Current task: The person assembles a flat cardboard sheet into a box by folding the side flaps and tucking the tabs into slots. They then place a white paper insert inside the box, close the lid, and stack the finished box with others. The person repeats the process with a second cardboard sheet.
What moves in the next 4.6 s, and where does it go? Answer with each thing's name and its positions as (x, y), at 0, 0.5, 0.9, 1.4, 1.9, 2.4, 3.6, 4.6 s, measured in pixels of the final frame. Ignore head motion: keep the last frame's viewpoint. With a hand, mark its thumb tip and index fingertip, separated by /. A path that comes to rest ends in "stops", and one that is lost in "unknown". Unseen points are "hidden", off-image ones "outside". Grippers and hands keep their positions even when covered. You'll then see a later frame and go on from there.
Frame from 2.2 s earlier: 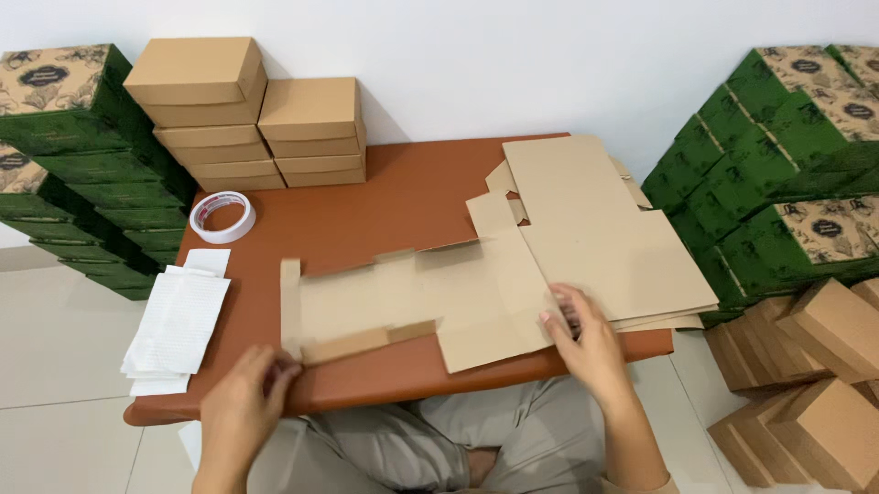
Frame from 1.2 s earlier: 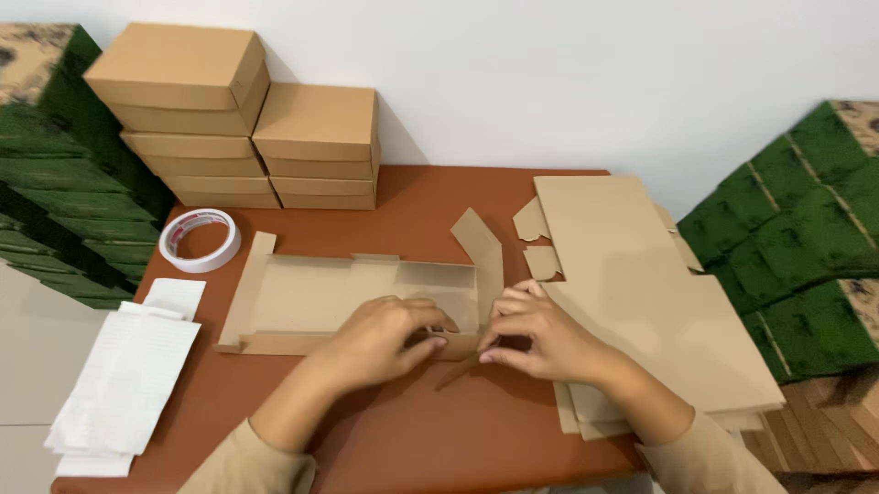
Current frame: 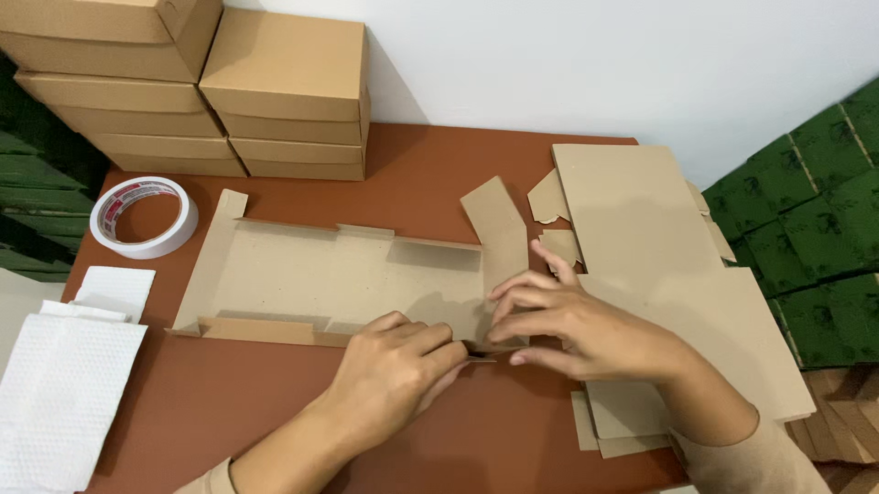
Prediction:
brown cardboard box blank with hinged lid: (357, 285) (375, 267) (380, 274) (386, 280) (380, 273) (393, 289) (401, 286) (401, 363)
left hand: (459, 353)/(450, 362) (468, 343)/(454, 356) (466, 347)/(463, 366) (474, 363)/(464, 384) (471, 344)/(459, 379) (493, 377)/(490, 388) (508, 379)/(513, 340) (453, 250)/(457, 239)
right hand: (506, 362)/(493, 351) (499, 332)/(485, 332) (491, 344)/(479, 341) (495, 349)/(484, 352) (495, 352)/(477, 347) (502, 372)/(497, 382) (551, 269)/(552, 249) (549, 257)/(548, 250)

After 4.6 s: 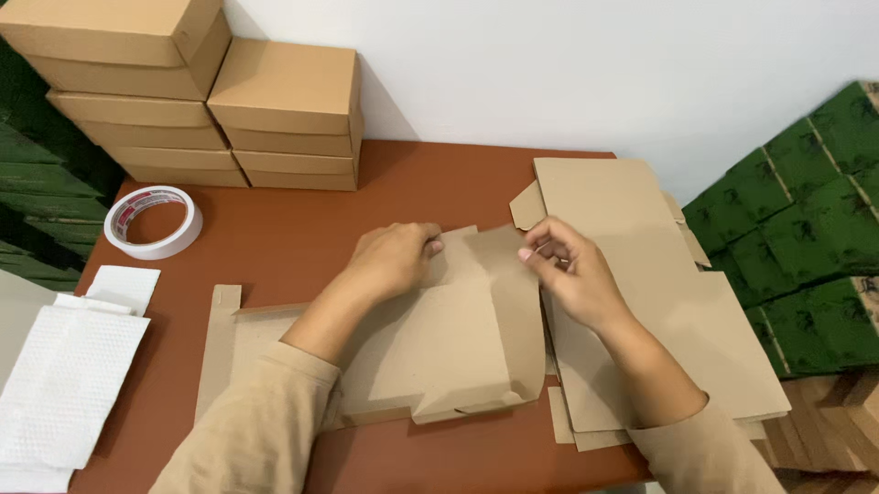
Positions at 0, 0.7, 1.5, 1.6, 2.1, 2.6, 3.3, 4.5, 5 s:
brown cardboard box blank with hinged lid: (385, 357) (380, 367) (391, 373) (385, 370) (467, 283) (517, 262) (474, 258) (483, 255) (482, 256)
left hand: (434, 249)/(438, 240) (456, 262)/(460, 269) (487, 278)/(483, 274) (486, 262)/(484, 250) (499, 454)/(489, 397) (372, 291)/(381, 290) (412, 339)/(411, 335) (425, 326)/(422, 330) (423, 326)/(422, 328)
right hand: (525, 256)/(524, 250) (509, 286)/(501, 285) (501, 286)/(496, 277) (508, 287)/(503, 281) (608, 277)/(581, 294) (474, 354)/(474, 357) (445, 351)/(447, 350) (441, 337)/(448, 351) (442, 338)/(450, 351)

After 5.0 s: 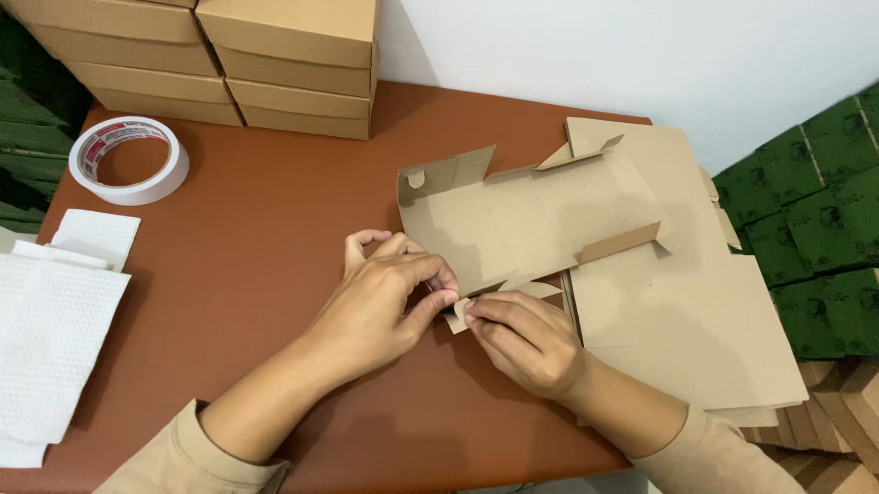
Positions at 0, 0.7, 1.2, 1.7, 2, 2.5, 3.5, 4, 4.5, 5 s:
brown cardboard box blank with hinged lid: (521, 224) (521, 224) (516, 216) (517, 215) (501, 222) (504, 228) (485, 236) (464, 217) (438, 223) (441, 240)
left hand: (448, 299)/(446, 300) (464, 323)/(457, 307) (441, 327)/(438, 311) (443, 320)/(440, 312) (406, 295)/(409, 284) (438, 298)/(438, 275) (473, 292)/(467, 301) (455, 285)/(448, 287) (450, 287)/(446, 281) (350, 306)/(355, 287)
right hand: (471, 314)/(478, 328) (472, 304)/(483, 319) (462, 292)/(449, 285) (455, 293)/(446, 293) (566, 259)/(555, 236) (535, 286)/(529, 281) (499, 291)/(500, 296) (519, 252)/(502, 222) (471, 292)/(458, 250) (475, 292)/(466, 295)

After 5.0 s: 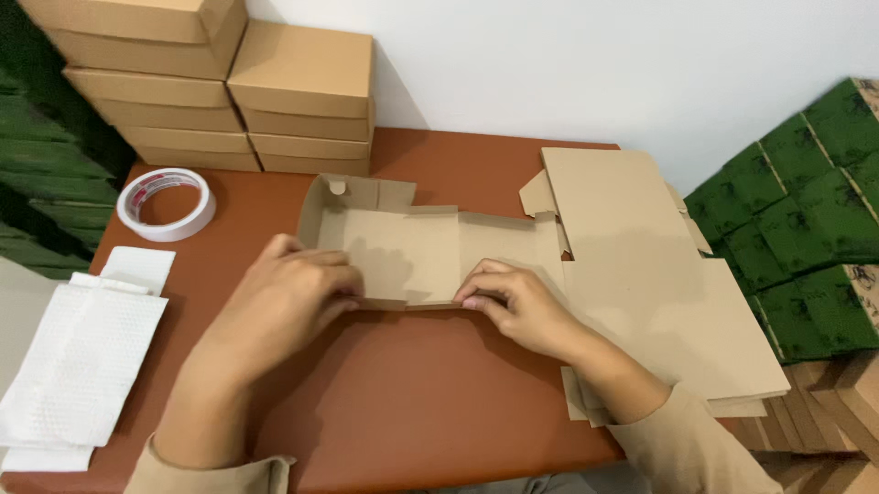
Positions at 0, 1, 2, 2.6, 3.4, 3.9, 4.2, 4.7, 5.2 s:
brown cardboard box blank with hinged lid: (433, 257) (438, 238) (457, 241) (458, 239) (450, 242) (458, 249) (449, 255) (439, 254) (445, 268)
left hand: (355, 317)/(360, 300) (403, 301)/(409, 286) (440, 314)/(438, 312) (435, 301)/(433, 313) (441, 310)/(435, 322) (456, 318)/(467, 312) (443, 315)/(457, 316) (406, 315)/(432, 328) (406, 291)/(417, 305)
right hand: (466, 302)/(458, 305) (437, 305)/(429, 299) (457, 286)/(441, 284) (456, 288)/(444, 289) (463, 292)/(452, 298) (474, 310)/(463, 313) (475, 307)/(465, 322) (452, 287)/(452, 296) (526, 220)/(510, 219)

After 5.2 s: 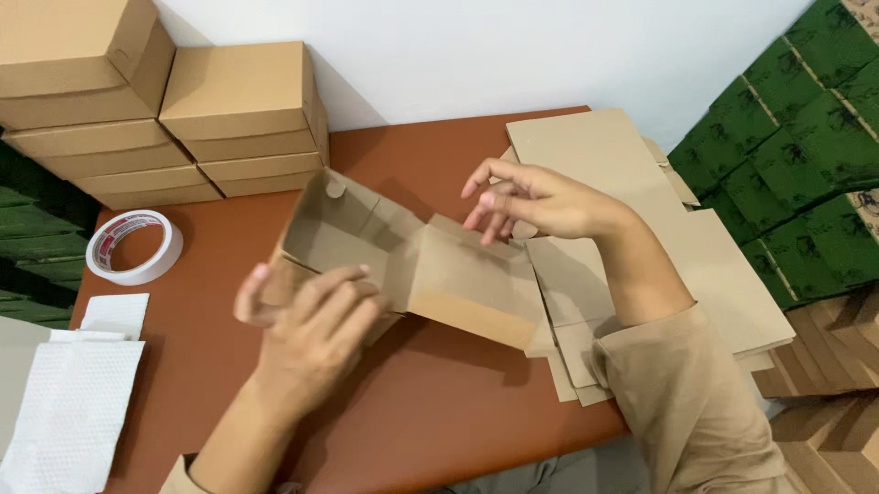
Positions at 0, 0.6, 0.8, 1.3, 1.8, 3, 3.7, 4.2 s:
brown cardboard box blank with hinged lid: (401, 266) (387, 271) (383, 260) (383, 253) (352, 252) (373, 242) stops
left hand: (363, 296)/(379, 308) (264, 262)/(267, 267) (286, 254)/(290, 247) (245, 266)/(235, 224) (369, 307)/(369, 305) (392, 293)/(387, 298) (398, 292)/(392, 296) (401, 290)/(395, 294)
right hand: (483, 203)/(470, 204) (448, 233)/(421, 234) (444, 246)/(438, 244) (437, 279)/(434, 280) (405, 307)/(409, 309) (406, 321)/(420, 328) (399, 319)/(412, 327) (394, 317)/(410, 327)

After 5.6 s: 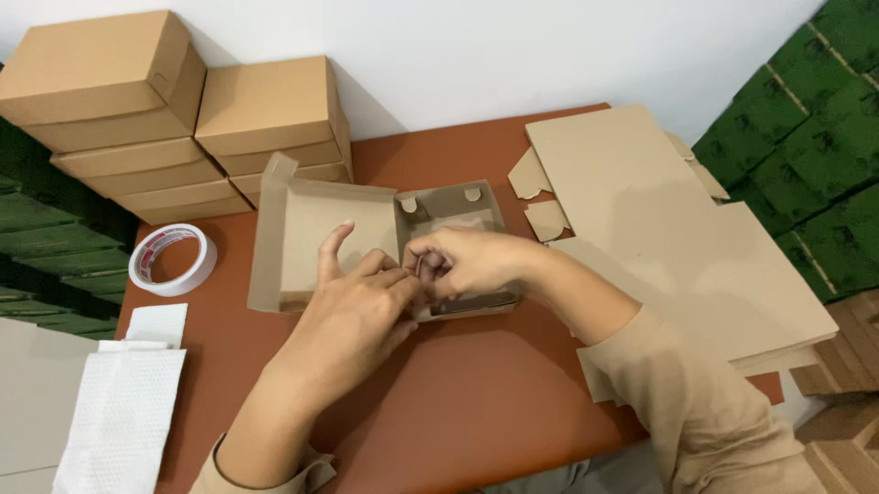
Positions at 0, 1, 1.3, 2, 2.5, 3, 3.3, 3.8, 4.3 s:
brown cardboard box blank with hinged lid: (396, 244) (418, 248) (443, 242) (445, 308) (469, 329) (462, 334) stops
left hand: (407, 325)/(409, 304) (415, 304)/(424, 297) (378, 351)/(375, 314) (385, 458)/(393, 457) (397, 463)/(403, 468) (414, 445)/(418, 437) (413, 443)/(418, 440) (410, 435)/(416, 439) (409, 433)/(415, 439)
right hand: (424, 297)/(406, 283) (483, 317)/(470, 305) (536, 266)/(527, 275) (434, 428)/(426, 433) (437, 460)/(431, 463) (432, 461)/(443, 473) (429, 465)/(433, 467) stops

